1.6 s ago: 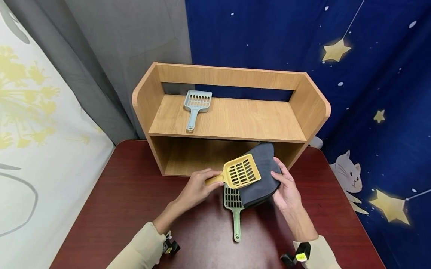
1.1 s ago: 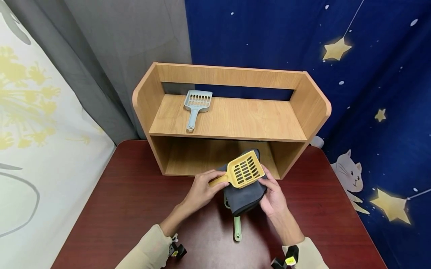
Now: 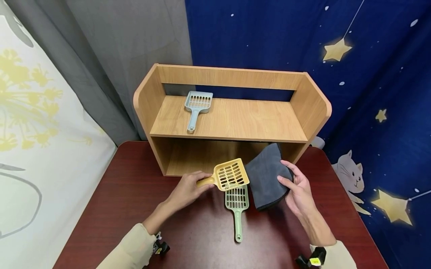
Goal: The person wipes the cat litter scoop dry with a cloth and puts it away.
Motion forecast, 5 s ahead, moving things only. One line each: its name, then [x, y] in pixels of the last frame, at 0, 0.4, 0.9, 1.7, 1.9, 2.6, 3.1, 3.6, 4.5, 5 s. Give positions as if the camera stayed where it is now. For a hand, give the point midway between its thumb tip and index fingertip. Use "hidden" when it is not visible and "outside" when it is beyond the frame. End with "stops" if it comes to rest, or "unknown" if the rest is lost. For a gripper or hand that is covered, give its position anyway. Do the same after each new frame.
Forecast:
yellow litter scoop: [227, 176] [225, 172] [227, 173] [230, 172] [230, 172] [231, 172] [227, 172] [218, 161] [211, 153] [209, 152]
dark gray cloth with pink lining: [267, 176] [262, 183] [246, 187] [255, 184] [248, 186] [250, 186] [264, 181] [270, 182] [286, 184] [293, 186]
left hand: [210, 182] [207, 178] [214, 178] [214, 178] [216, 178] [217, 177] [210, 179] [203, 173] [202, 163] [202, 162]
right hand: [275, 170] [264, 179] [240, 189] [254, 181] [244, 185] [249, 183] [268, 176] [275, 177] [290, 179] [296, 181]

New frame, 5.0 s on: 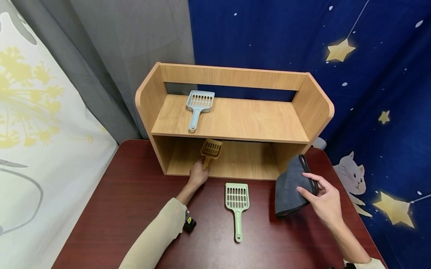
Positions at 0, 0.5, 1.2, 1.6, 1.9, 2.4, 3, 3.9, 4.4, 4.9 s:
light green litter scoop: [238, 205] [238, 205] [238, 205] [238, 205] [239, 204] [238, 203] [238, 201] [235, 199] [237, 195] [240, 195]
dark gray cloth with pink lining: [294, 187] [296, 190] [299, 191] [298, 192] [296, 193] [294, 194] [292, 195] [293, 192] [288, 183] [275, 177]
left hand: [203, 161] [206, 161] [215, 173] [226, 191] [231, 199] [232, 200] [228, 203] [220, 204] [221, 198] [224, 196]
right hand: [297, 182] [300, 186] [303, 187] [302, 188] [300, 189] [298, 189] [297, 190] [297, 187] [293, 180] [278, 173]

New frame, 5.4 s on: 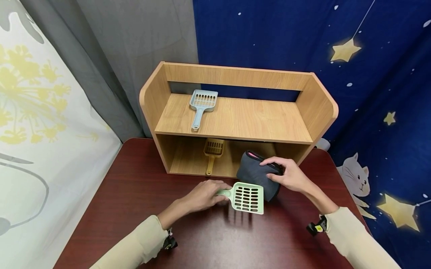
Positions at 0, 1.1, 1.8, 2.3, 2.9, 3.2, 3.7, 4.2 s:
light green litter scoop: [242, 197] [235, 195] [240, 195] [236, 191] [235, 182] [235, 178] [236, 173] [234, 178]
dark gray cloth with pink lining: [259, 174] [251, 175] [240, 173] [259, 175] [261, 172] [258, 176] [237, 197] [258, 177]
left hand: [227, 196] [219, 193] [224, 194] [219, 191] [219, 186] [218, 185] [220, 181] [218, 185]
right hand: [261, 171] [249, 173] [242, 172] [259, 170] [262, 166] [258, 167] [244, 177] [260, 168]

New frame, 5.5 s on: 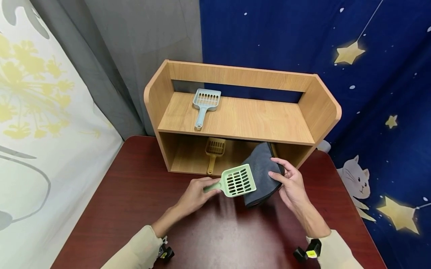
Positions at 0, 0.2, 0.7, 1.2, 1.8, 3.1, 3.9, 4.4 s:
light green litter scoop: [234, 182] [231, 183] [231, 183] [231, 183] [231, 185] [232, 183] [231, 177] [231, 171]
dark gray cloth with pink lining: [262, 174] [264, 174] [266, 176] [250, 182] [249, 184] [256, 183] [267, 180] [265, 186]
left hand: [217, 186] [215, 186] [214, 184] [220, 185] [222, 186] [220, 185] [214, 180] [215, 174]
right hand: [265, 167] [266, 167] [264, 169] [240, 178] [236, 177] [251, 174] [268, 172] [266, 180]

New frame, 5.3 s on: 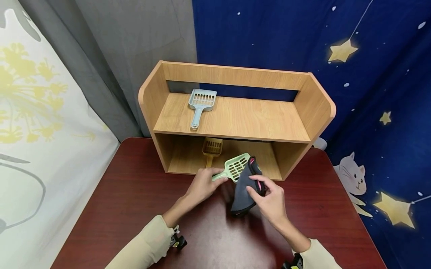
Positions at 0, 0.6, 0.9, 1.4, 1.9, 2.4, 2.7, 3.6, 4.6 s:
light green litter scoop: [234, 169] [235, 169] [236, 168] [238, 170] [239, 166] [239, 162] [238, 160] [235, 156] [236, 154]
dark gray cloth with pink lining: [246, 187] [249, 186] [244, 189] [263, 181] [276, 184] [291, 190] [300, 193] [304, 193] [279, 199]
left hand: [222, 176] [223, 177] [225, 177] [223, 177] [224, 175] [226, 172] [227, 170] [232, 169] [236, 167]
right hand: [245, 184] [245, 183] [241, 188] [265, 176] [279, 179] [295, 185] [304, 187] [306, 189] [267, 199]

